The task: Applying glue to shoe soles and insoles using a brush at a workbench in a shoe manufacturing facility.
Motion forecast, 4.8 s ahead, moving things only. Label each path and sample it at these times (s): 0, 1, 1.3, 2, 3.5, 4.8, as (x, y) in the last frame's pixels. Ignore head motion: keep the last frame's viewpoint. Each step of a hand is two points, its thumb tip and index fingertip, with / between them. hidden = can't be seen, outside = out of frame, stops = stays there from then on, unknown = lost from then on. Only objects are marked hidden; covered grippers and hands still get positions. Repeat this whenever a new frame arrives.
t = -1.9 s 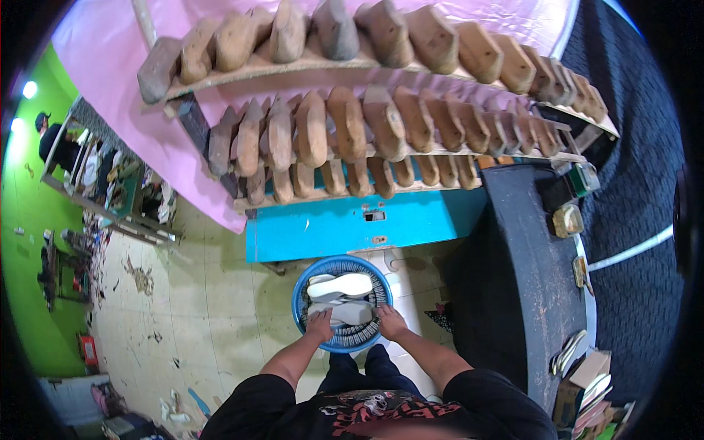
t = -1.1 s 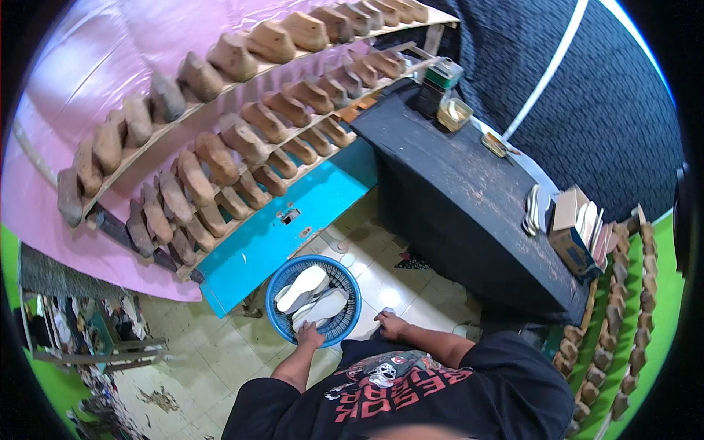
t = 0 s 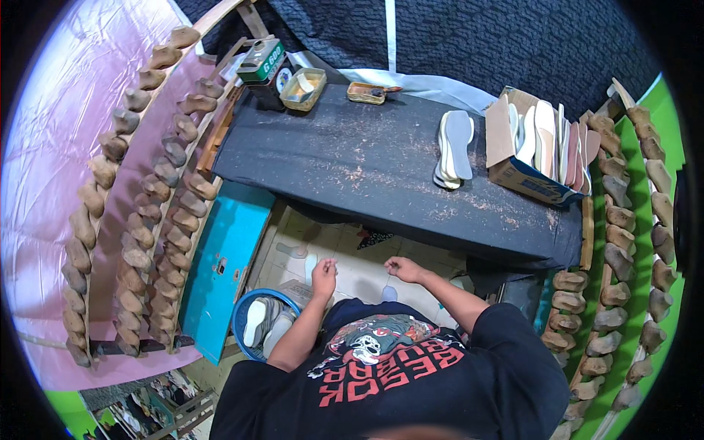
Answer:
tan shoe insole with grey top side: (460, 143) (460, 143) (460, 143) (461, 138) (359, 135) (349, 134)
glue brush with red-orange handle: (384, 90) (384, 90) (384, 90) (384, 90) (384, 90) (391, 74)
left hand: (333, 262)/(336, 261) (354, 166)/(359, 166) (411, 166)/(419, 158) (441, 172)/(451, 152) (346, 120)/(369, 119) (338, 120)/(362, 116)
right hand: (388, 272)/(387, 267) (371, 194)/(366, 192) (429, 177)/(427, 171) (449, 168)/(463, 148) (392, 109)/(404, 110) (400, 71)/(398, 72)

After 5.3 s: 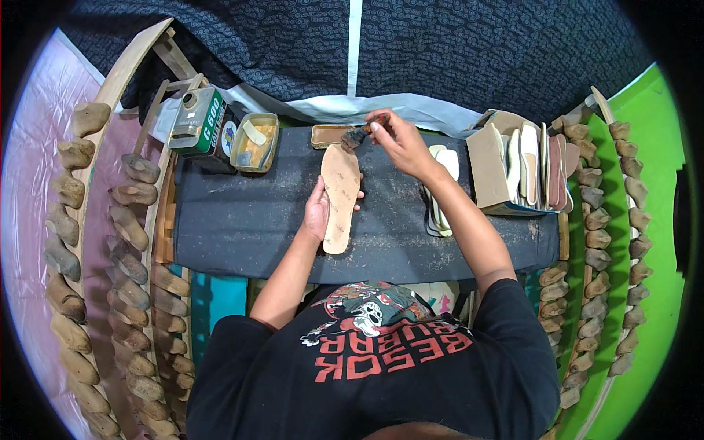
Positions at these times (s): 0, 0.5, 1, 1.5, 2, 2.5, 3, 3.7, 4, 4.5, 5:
tan shoe insole with grey top side: (341, 196) (345, 197) (341, 198) (335, 197) (336, 201) (342, 199) (321, 198) (316, 201) (330, 192) stops
glue brush with red-orange handle: (362, 133) (369, 161) (363, 189) (357, 187) (345, 153) (347, 148) (339, 125) (346, 111) (335, 132) (338, 174) (333, 204)
left hand: (321, 174)/(350, 167) (323, 176)/(354, 172) (317, 176)/(348, 170) (312, 178)/(342, 172) (313, 181)/(344, 175) (321, 179)/(351, 175) (298, 181)/(326, 170) (293, 183)/(322, 168) (309, 172)/(339, 165) stops
right hand: (374, 126)/(369, 121) (375, 163)/(370, 151) (367, 195)/(366, 183) (364, 202)/(360, 189) (353, 161)/(349, 149) (352, 152)/(351, 143) (346, 127)/(346, 119) (351, 107)/(352, 105) (349, 126)/(346, 118) (347, 173)/(342, 161) (344, 210)/(339, 200)

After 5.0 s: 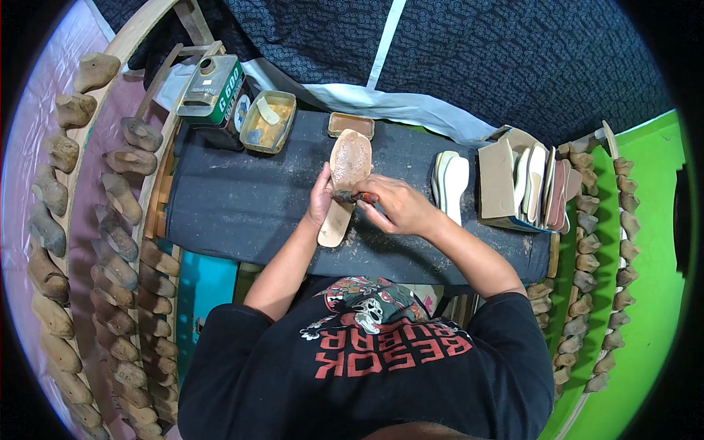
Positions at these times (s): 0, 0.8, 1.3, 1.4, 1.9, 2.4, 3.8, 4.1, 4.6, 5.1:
glue brush with red-orange handle: (354, 197) (360, 150) (352, 179) (358, 150) (354, 147) (370, 113) (367, 127) (365, 125) (373, 126) (373, 132)
left hand: (328, 161)/(359, 157) (333, 170)/(362, 168) (324, 169)/(349, 161) (334, 169)/(364, 165) (329, 171)/(360, 170) (313, 166)/(345, 162) (332, 167)/(364, 171) (334, 164)/(365, 167) (332, 163)/(363, 164) (330, 162)/(361, 163)
right hand: (364, 205)/(360, 193) (364, 151)/(364, 139) (358, 180)/(356, 169) (362, 154)/(364, 142) (360, 146)/(360, 137) (374, 106)/(373, 108) (370, 133)/(369, 122) (372, 132)/(369, 119) (383, 127)/(382, 116) (378, 138)/(378, 127)

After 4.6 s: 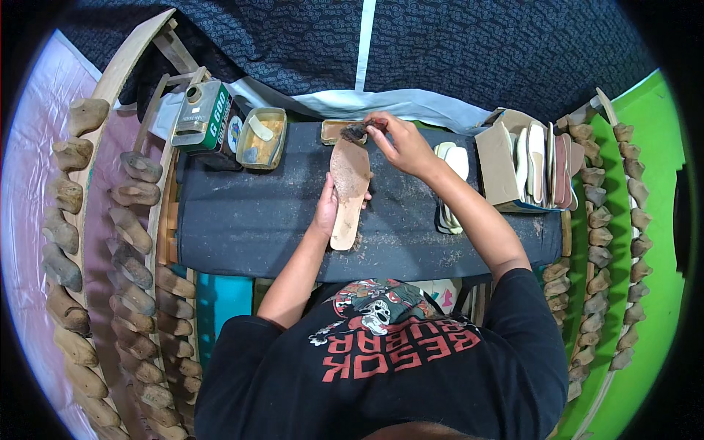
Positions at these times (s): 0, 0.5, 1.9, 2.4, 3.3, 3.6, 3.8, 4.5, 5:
tan shoe insole with grey top side: (350, 190) (347, 191) (338, 159) (346, 149) (348, 152) (355, 152) (353, 153) (357, 158) (352, 160)
glue brush with red-orange handle: (362, 130) (363, 136) (363, 145) (366, 165) (370, 180) (377, 157) (369, 176) (367, 193) (358, 203)
left hand: (329, 171)/(360, 168) (327, 171)/(358, 167) (321, 150)/(347, 143) (326, 141)/(356, 135) (328, 142)/(357, 137) (334, 143)/(363, 140) (334, 144)/(364, 143) (340, 149)/(371, 148) (332, 150)/(362, 146)
right hand: (372, 130)/(370, 119) (369, 141)/(368, 130) (376, 144)/(372, 132) (374, 173)/(371, 161) (380, 193)/(374, 179) (384, 170)/(382, 155) (378, 189)/(373, 176) (372, 202)/(374, 192) (371, 217)/(364, 204)

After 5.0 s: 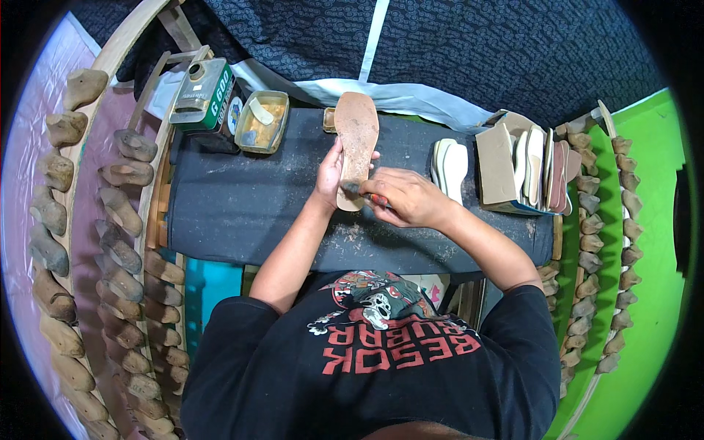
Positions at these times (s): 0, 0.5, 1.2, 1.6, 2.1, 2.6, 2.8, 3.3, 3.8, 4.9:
tan shoe insole with grey top side: (355, 148) (350, 144) (312, 149) (323, 136) (340, 122) (344, 125) (354, 128) (346, 122) stops
glue brush with red-orange handle: (363, 191) (360, 169) (368, 121) (385, 96) (360, 156) (365, 152) (372, 142) (373, 161) (396, 152) (379, 175)
left hand: (335, 137)/(366, 136) (331, 132)/(360, 128) (290, 144)/(319, 133) (303, 129)/(327, 120) (320, 114)/(350, 106) (326, 117)/(353, 107) (336, 119)/(362, 109) (328, 114)/(357, 109) (325, 114)/(354, 107) (330, 114)/(359, 109)
right hand: (375, 206)/(369, 192) (367, 178)/(365, 164) (367, 120)/(367, 114) (397, 92)/(393, 88) (368, 155)/(368, 144) (371, 150)/(376, 142) (377, 134)/(380, 128) (381, 155)/(382, 148) (403, 146)/(407, 140) (384, 181)/(391, 169)

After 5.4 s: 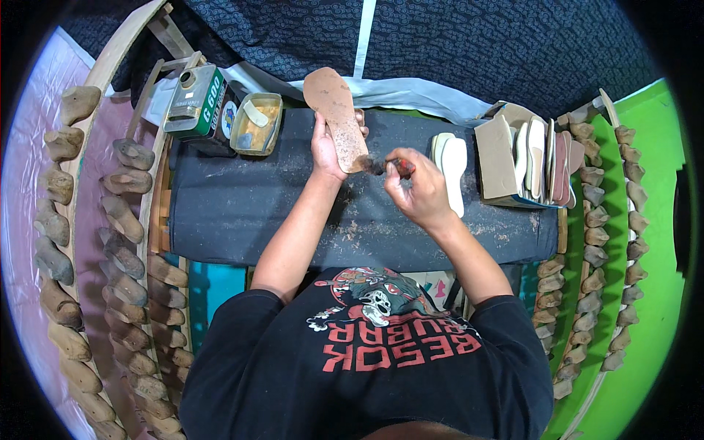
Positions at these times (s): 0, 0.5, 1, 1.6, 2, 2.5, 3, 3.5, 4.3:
tan shoe insole with grey top side: (338, 119) (342, 120) (346, 119) (350, 119) (349, 118) (359, 133) (363, 146) (327, 165) (313, 190)
glue brush with red-orange handle: (384, 166) (373, 168) (375, 173) (402, 156) (402, 167) (391, 171) (416, 128) (399, 140) (361, 119)
left hand: (317, 112)/(347, 102) (320, 109)/(350, 101) (324, 108)/(354, 100) (330, 110)/(359, 102) (328, 110)/(359, 104) (345, 129)/(366, 125) (347, 139)/(367, 135) (310, 160)/(333, 156) (296, 188)/(316, 181)
right hand: (389, 170)/(395, 158) (381, 169)/(385, 157) (381, 170)/(385, 158) (406, 156)/(413, 145) (408, 167)/(414, 157) (394, 170)/(399, 161) (426, 132)/(429, 121) (412, 140)/(409, 137) (371, 111)/(370, 112)

